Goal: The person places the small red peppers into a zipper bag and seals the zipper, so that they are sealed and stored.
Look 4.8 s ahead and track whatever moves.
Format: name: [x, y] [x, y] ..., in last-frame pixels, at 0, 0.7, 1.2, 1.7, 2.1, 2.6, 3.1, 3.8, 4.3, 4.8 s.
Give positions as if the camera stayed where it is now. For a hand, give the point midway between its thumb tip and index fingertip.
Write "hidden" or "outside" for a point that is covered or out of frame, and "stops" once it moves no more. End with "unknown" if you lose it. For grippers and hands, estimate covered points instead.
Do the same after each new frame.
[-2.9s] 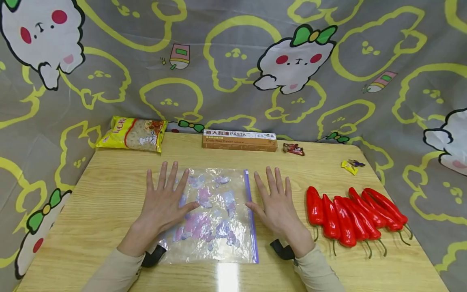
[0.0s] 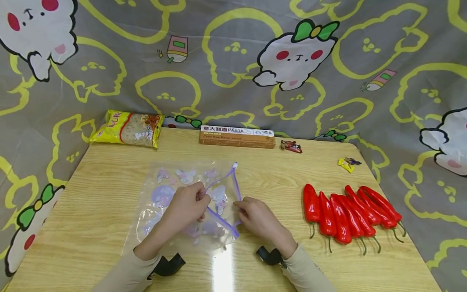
clear patterned zipper bag: [180, 207] [172, 209] [170, 209] [170, 209] [170, 210] stops
small red pepper: [311, 204] [311, 204] [308, 201] [309, 200] [293, 195] [241, 198] [219, 207] [216, 210] stops
right hand: [244, 206] [261, 196] [317, 201] [318, 208] [306, 201] [262, 202] [234, 209] [230, 209] [315, 201] [330, 217]

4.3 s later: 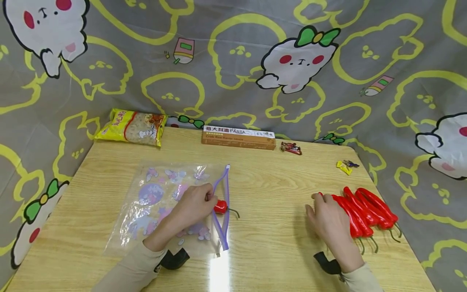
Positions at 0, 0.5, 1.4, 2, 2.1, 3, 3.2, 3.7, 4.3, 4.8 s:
small red pepper: [324, 207] [322, 208] [249, 198] [222, 193] stops
small red pepper: [344, 217] [344, 217] [344, 217] [344, 217] [344, 217] [344, 217] [337, 215] [330, 214] [316, 205] [245, 222]
right hand: [315, 201] [329, 217] [265, 203] [234, 195] [232, 196] [280, 195] [312, 200] [338, 224] [322, 210] [260, 217]

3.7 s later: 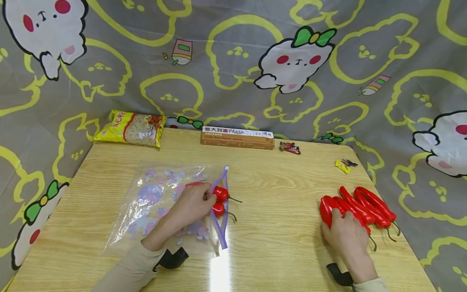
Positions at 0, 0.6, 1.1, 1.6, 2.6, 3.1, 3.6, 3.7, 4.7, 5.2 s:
small red pepper: [327, 213] [313, 204] [243, 221] [217, 223] [205, 224] stops
small red pepper: [340, 208] [340, 208] [340, 208] [340, 208] [340, 208] [332, 203] [334, 206] [330, 205] [231, 188] [211, 181]
right hand: [336, 222] [321, 209] [258, 216] [239, 220] [257, 205] [338, 201] [348, 216] [344, 213] [244, 192] [234, 187]

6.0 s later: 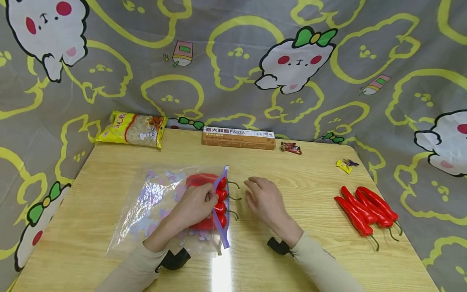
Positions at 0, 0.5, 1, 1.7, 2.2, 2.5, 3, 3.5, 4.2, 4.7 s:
small red pepper: [355, 217] [340, 201] [345, 207] [276, 196] [229, 203] [223, 201] [221, 200] stops
small red pepper: [359, 206] [359, 206] [359, 206] [359, 206] [359, 206] [359, 206] [359, 206] [359, 206] [354, 199] [350, 198]
right hand: [256, 186] [348, 195] [359, 214] [288, 197] [242, 206] [234, 203] [227, 201] [284, 183] [370, 209] [362, 206]

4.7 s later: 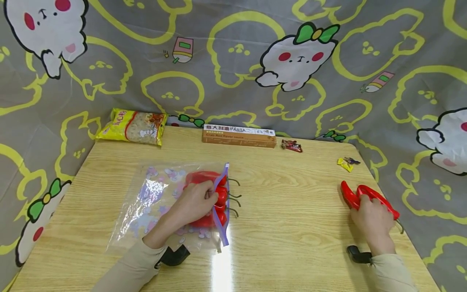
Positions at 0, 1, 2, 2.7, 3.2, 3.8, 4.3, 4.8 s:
small red pepper: [351, 197] [234, 211] [219, 207] stops
small red pepper: [362, 195] [362, 195] [362, 195] [356, 192] [360, 198] [360, 200] [360, 201] [315, 190]
right hand: [363, 204] [254, 211] [240, 205] [360, 188] [370, 204] [370, 204] [368, 204] [321, 186]

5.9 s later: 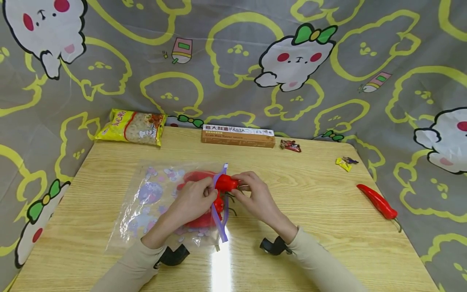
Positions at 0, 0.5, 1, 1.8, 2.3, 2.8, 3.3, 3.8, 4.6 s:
small red pepper: [379, 201] [379, 201] [379, 201] [368, 191] [373, 196] [361, 186] [280, 196] [241, 221] [204, 224]
right hand: [239, 184] [231, 182] [237, 182] [377, 188] [388, 206] [373, 195] [299, 199] [259, 218] [229, 220]

